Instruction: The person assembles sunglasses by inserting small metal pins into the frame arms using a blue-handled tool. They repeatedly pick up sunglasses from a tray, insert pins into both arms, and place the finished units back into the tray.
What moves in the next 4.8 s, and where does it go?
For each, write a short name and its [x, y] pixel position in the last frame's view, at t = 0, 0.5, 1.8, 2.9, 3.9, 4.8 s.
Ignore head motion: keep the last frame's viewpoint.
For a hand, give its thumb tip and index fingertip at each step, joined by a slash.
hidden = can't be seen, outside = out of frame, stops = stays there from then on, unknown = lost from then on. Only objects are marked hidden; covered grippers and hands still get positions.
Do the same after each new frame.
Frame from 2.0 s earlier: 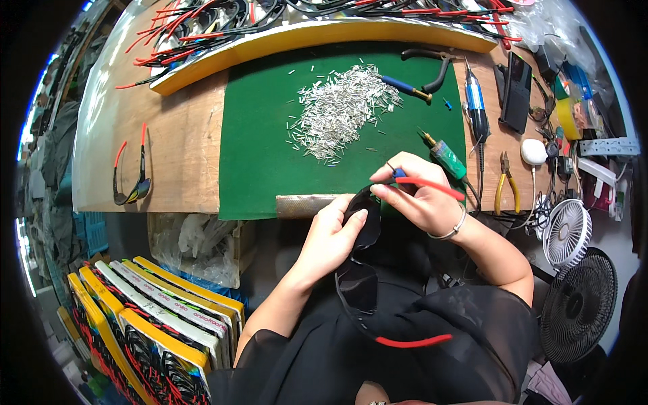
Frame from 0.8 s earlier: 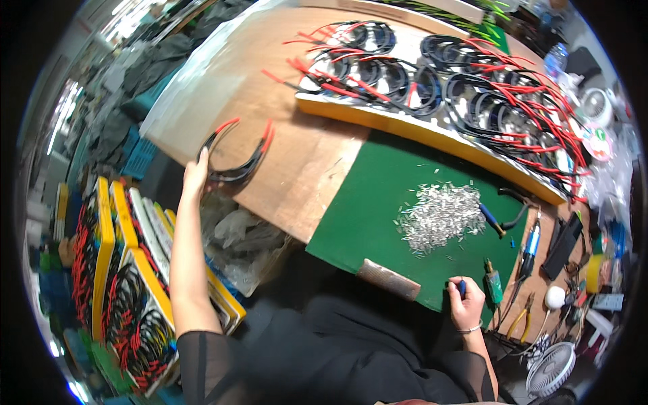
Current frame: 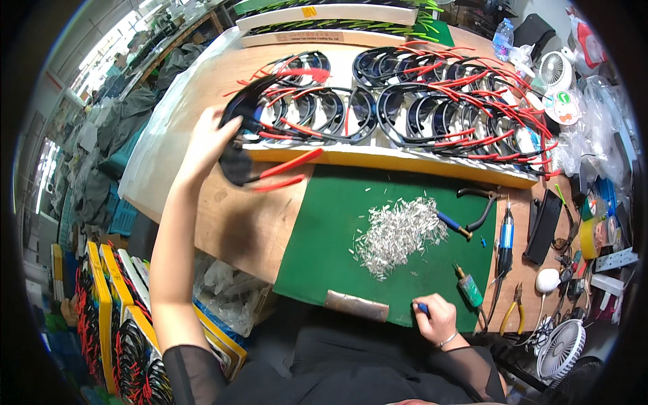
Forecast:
black sunglasses with red tips: [243, 119] [329, 53] [330, 71] hidden hidden hidden
black sunglasses with red tips: [236, 158] [325, 69] [336, 73] hidden hidden hidden
black sunglasses with red tips: hidden hidden [303, 60] [269, 252] [205, 208] [377, 324]
black sunglasses with red tips: hidden hidden [305, 67] [285, 244] [281, 227] [281, 227]
small blue-handled pin tool: [422, 308] hidden hidden [427, 302] [427, 309] [454, 344]
left hand: [240, 121]/[234, 110] [326, 55]/[319, 55] [301, 71]/[294, 71] [244, 265]/[253, 251] [210, 243]/[203, 238] [361, 329]/[367, 329]
right hand: [419, 307]/[418, 303] [406, 331]/[405, 324] [400, 335]/[400, 324] [426, 303]/[423, 297] [424, 309]/[424, 306] [428, 351]/[429, 343]

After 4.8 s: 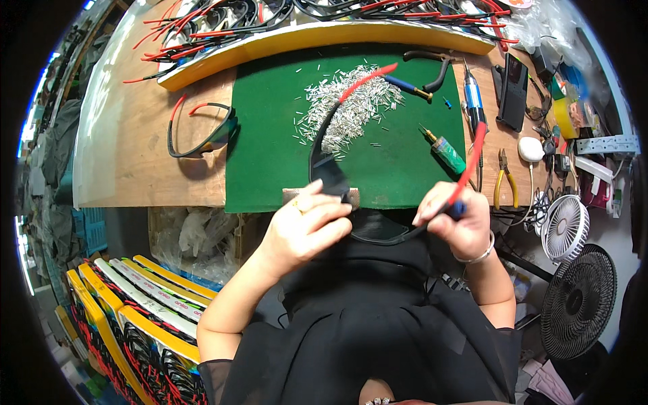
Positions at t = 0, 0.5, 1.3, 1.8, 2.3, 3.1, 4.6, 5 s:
black sunglasses with red tips: [349, 206] [354, 159] [329, 242] [340, 169] [337, 166] [339, 165] [382, 190] [379, 189]
small blue-handled pin tool: [456, 209] [379, 271] [394, 211] [398, 175] [386, 208] [377, 202] [410, 167] [395, 168]
left hand: [335, 222]/[341, 218] [373, 215]/[387, 217] [365, 229]/[370, 224] [368, 217]/[378, 217] [362, 209]/[373, 219] [363, 208]/[375, 219] [371, 217]/[377, 210] [378, 218]/[386, 210]
right hand: [425, 224]/[423, 213] [383, 248]/[375, 241] [380, 211]/[374, 199] [388, 192]/[385, 181] [395, 217]/[395, 205] [397, 214]/[391, 207] [389, 196]/[387, 169] [385, 184]/[380, 173]

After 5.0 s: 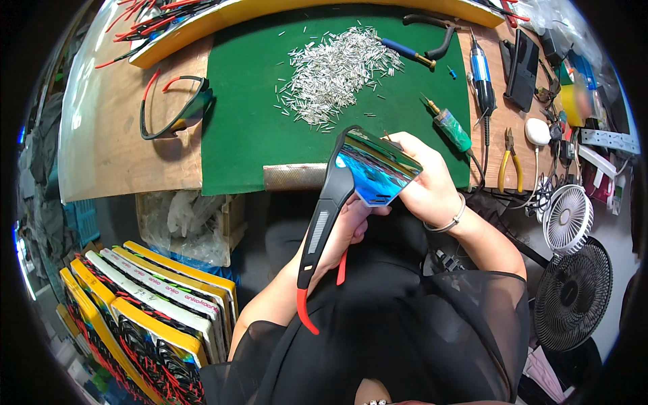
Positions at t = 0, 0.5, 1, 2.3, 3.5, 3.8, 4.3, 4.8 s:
black sunglasses with red tips: [374, 167] [338, 196] [342, 232] [150, 148] stops
black sunglasses with red tips: [187, 113] [187, 113] [187, 113] [262, 176] [328, 122] [330, 127] [316, 150] [322, 149]
small blue-handled pin tool: [393, 143] [399, 145] [406, 147] [314, 196] [389, 270] [373, 256] [390, 182] [378, 185]
left hand: [371, 199]/[381, 189] [329, 160]/[332, 144] [354, 193]/[358, 174] [193, 164]/[206, 143] [346, 168]/[368, 175] [366, 187]/[381, 192] [355, 187]/[366, 198] [359, 187]/[371, 199]
right hand: [381, 162]/[375, 148] [362, 227]/[368, 229] [380, 159]/[382, 149] [321, 181]/[304, 168] [385, 242]/[377, 235] [378, 237]/[368, 230] [401, 196]/[401, 180] [394, 193]/[390, 181]

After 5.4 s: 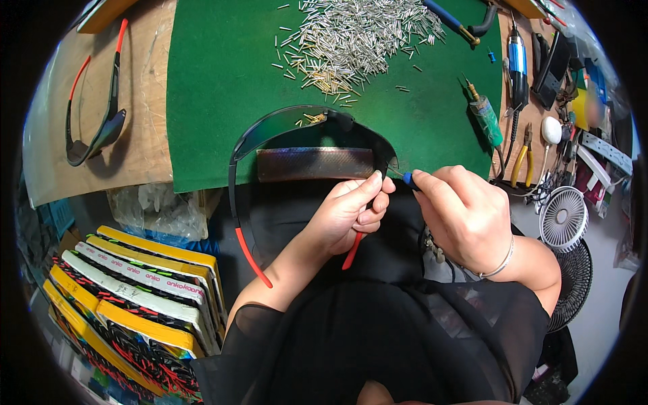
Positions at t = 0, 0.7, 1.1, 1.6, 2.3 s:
black sunglasses with red tips: [329, 124] [331, 135] [330, 163] [332, 148] [328, 155]
left hand: [374, 172]/[388, 188] [380, 177]/[395, 197] stops
right hand: [427, 194]/[424, 176] [414, 198]/[413, 187] [418, 195]/[424, 174] [421, 187]/[428, 174] [428, 194]/[420, 170]

